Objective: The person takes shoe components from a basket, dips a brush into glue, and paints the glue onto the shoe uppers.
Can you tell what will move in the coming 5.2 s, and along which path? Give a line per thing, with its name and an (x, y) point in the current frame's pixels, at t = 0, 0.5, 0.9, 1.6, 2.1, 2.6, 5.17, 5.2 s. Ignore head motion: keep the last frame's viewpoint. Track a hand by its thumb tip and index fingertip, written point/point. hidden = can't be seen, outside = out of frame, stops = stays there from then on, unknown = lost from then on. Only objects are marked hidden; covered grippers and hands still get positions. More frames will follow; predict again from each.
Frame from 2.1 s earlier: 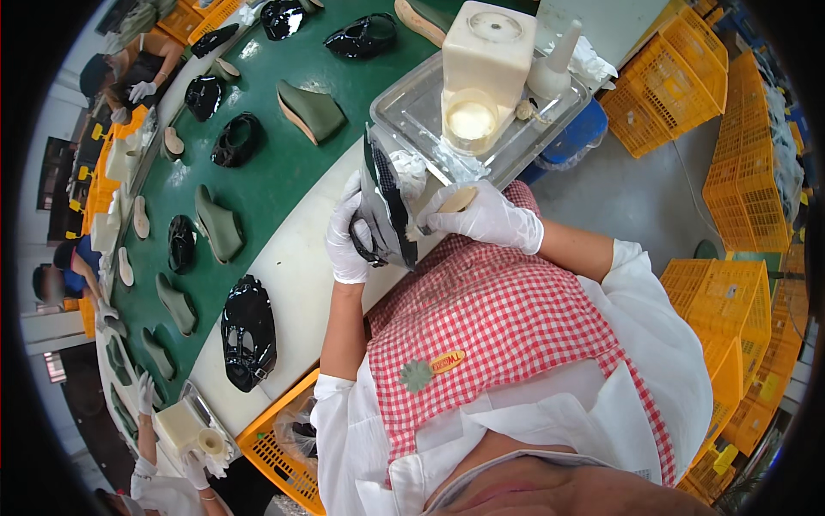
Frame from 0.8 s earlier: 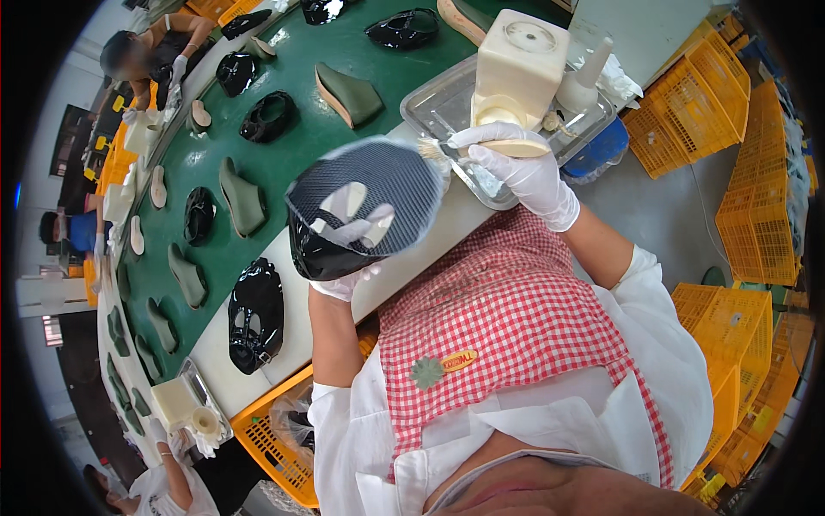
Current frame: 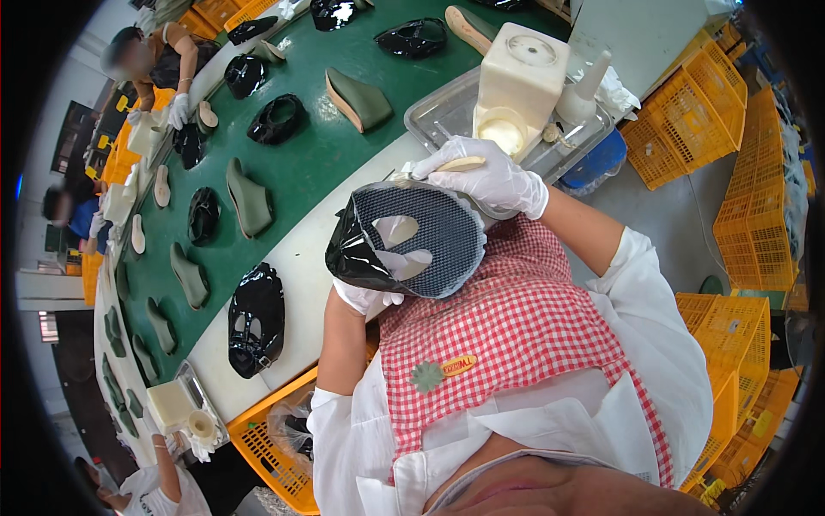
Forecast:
wooden-handled glue brush: (441, 168) (436, 168) (454, 157) (433, 149) (429, 139) (418, 148) (518, 151) (519, 151)
glossy black shoe upper: (405, 240) (391, 240) (380, 240) (372, 228) (177, 243) (160, 282) (180, 253) (180, 253)
glossy black shoe upper: (255, 320) (255, 320) (255, 320) (255, 320) (255, 320) (255, 320) (413, 237) (414, 236)
left hand: (389, 262)/(397, 234) (394, 268)/(385, 232) (377, 263)/(373, 220) (301, 254)/(328, 253) (163, 279)/(176, 273) (162, 289)/(167, 292) (398, 244)/(402, 210) (402, 243)/(404, 209)
right hand: (433, 181)/(421, 173) (429, 179)/(415, 170) (441, 177)/(429, 154) (436, 183)/(409, 153) (415, 161)/(406, 135) (408, 164)/(399, 146) (505, 155)/(502, 152) (505, 156)/(501, 151)

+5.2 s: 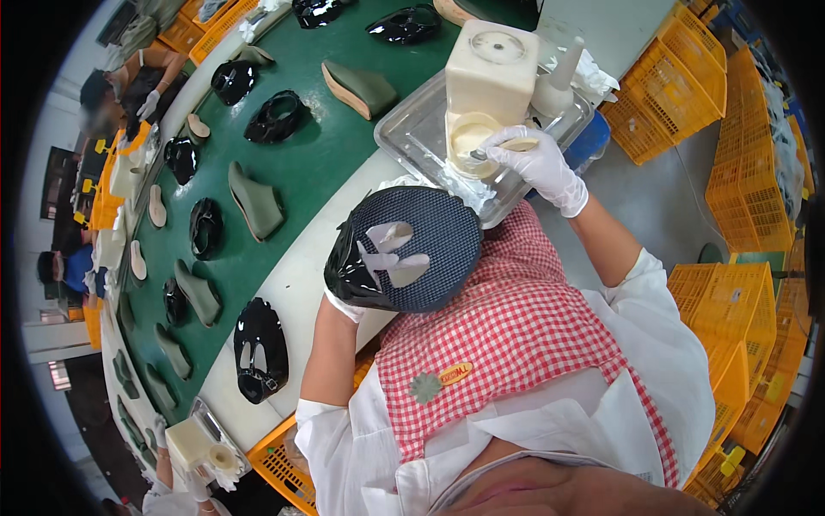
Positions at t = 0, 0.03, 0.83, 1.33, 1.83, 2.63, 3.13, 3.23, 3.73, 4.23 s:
wooden-handled glue brush: (504, 147) (505, 148) (496, 173) (484, 182) (479, 195) (458, 161) (449, 199) (450, 206) (442, 226) (435, 232)
glossy black shoe upper: (405, 249) (405, 248) (387, 239) (382, 215) (386, 184) (369, 192) (373, 203) (381, 209) (383, 231) (372, 233)
left hand: (390, 259)/(390, 223) (394, 257)/(392, 221) (375, 254)/(376, 215) (373, 226)/(369, 193) (354, 205)/(351, 170) (354, 205)/(364, 185) (363, 224)/(365, 200) (359, 225)/(365, 203) (358, 241)/(365, 217) (352, 244)/(347, 222)
right hand: (491, 153)/(487, 150) (491, 154)/(486, 150) (481, 179)/(477, 173) (469, 186)/(465, 179) (462, 203)/(460, 194) (443, 171)/(438, 155) (438, 207)/(429, 193) (441, 214)/(433, 202) (426, 239)/(421, 237) (417, 249)/(416, 251)

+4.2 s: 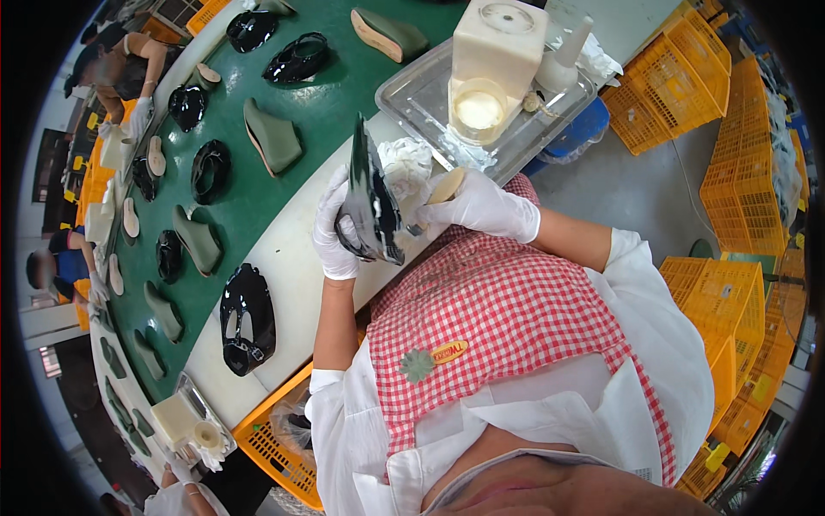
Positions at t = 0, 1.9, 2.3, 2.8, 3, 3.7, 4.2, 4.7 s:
wooden-handled glue brush: (438, 196) (387, 161) (428, 153) (416, 153) (409, 135) (406, 120) (400, 123) (384, 125)
glossy black shoe upper: (371, 196) (374, 235) (350, 243) (350, 245) (350, 234) (188, 256) (151, 330) (140, 319)
left hand: (349, 207)/(345, 184) (375, 260)/(370, 211) (339, 263)/(331, 214) (344, 260)/(340, 210) (312, 252)/(328, 227) (171, 309)/(182, 297) (153, 337)/(159, 337) (148, 323)/(144, 329)
right hand: (419, 212)/(417, 215) (378, 179)/(364, 173) (420, 166)/(407, 161) (400, 187)/(382, 144) (407, 174)/(388, 127) (396, 144)/(385, 111) (399, 144)/(385, 116) (381, 143)/(368, 116)

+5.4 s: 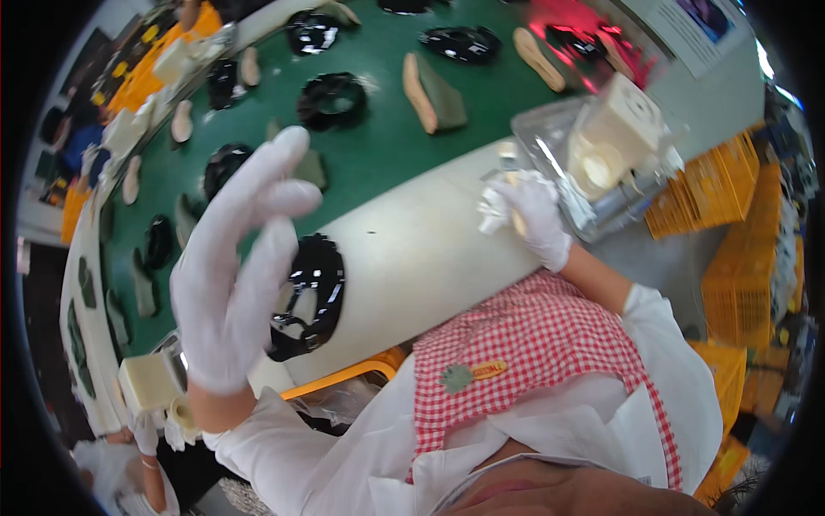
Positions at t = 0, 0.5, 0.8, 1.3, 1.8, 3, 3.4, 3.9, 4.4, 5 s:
wooden-handled glue brush: (513, 191) (499, 194) (495, 193) (493, 194) (499, 196) (610, 177) (601, 177) (616, 189) (604, 197) (598, 201)
glossy black shoe upper: (309, 297) (309, 297) (309, 297) (309, 297) (309, 297) (365, 262) (515, 249) (531, 242) (518, 230) (505, 206)
left hand: (269, 240)/(267, 159) (546, 266)/(542, 182) (599, 252)/(596, 191) (623, 242)/(623, 206) (529, 227)/(529, 192) (357, 255)/(345, 231) (511, 251)/(502, 227) (523, 250)/(527, 214) (515, 228)/(507, 204) (512, 206)/(478, 177)
right hand: (507, 203)/(491, 185) (495, 213)/(484, 200) (492, 213)/(484, 198) (492, 212)/(484, 196) (495, 213)/(485, 196) (601, 176)/(594, 168) (595, 176)/(595, 172) (605, 190)/(599, 182) (596, 198)/(590, 193) (594, 198)/(587, 193)

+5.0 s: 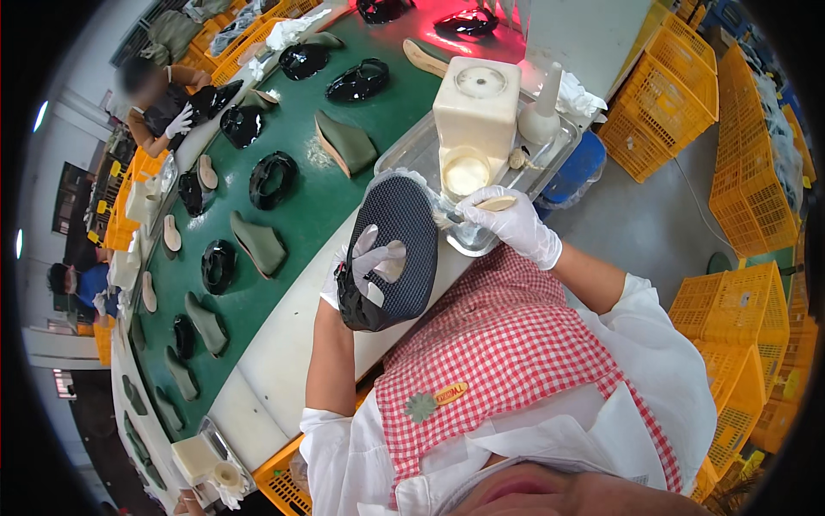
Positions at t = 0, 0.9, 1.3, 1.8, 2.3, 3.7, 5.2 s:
wooden-handled glue brush: (477, 209) (474, 221) (463, 227) (456, 211) (448, 223) (440, 284) (477, 220)
glossy black shoe upper: (389, 252) (385, 225) (380, 210) (371, 223) (368, 235) (377, 276) (379, 314)
left hand: (390, 252)/(370, 230) (385, 240)/(362, 210) (381, 217)/(354, 192) (379, 235)/(384, 216) (359, 245)/(376, 227) (356, 282)/(356, 253) (374, 319)/(377, 304)
right hand: (467, 210)/(463, 206) (464, 226)/(460, 220) (451, 232)/(452, 223) (446, 218)/(444, 202) (440, 229)/(434, 216) (419, 302)/(417, 301) (464, 238)/(460, 233)

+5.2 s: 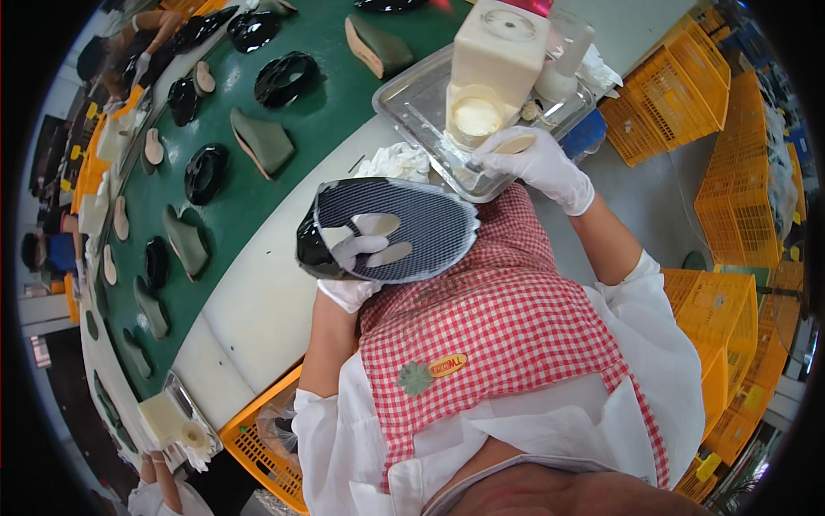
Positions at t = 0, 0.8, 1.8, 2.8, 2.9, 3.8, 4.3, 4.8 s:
wooden-handled glue brush: (499, 150) (439, 156) (392, 139) (234, 183) (231, 184) (286, 239) (286, 242) (277, 231)
glossy black shoe upper: (387, 231) (395, 231) (366, 242) (237, 270) (209, 270) (140, 318) (138, 302) (138, 302)
left hand: (376, 240)/(380, 225) (363, 233)/(380, 225) (357, 237)/(359, 211) (227, 307)/(234, 297) (204, 312)/(212, 302) (149, 321)/(150, 329) (160, 324)/(146, 335) (205, 384)/(189, 385)
right hand: (484, 165)/(479, 161) (430, 166)/(420, 157) (391, 186)/(376, 147) (265, 206)/(229, 210) (256, 208)/(223, 212) (301, 250)/(280, 248) (299, 257)/(279, 252) (296, 250)/(273, 245)

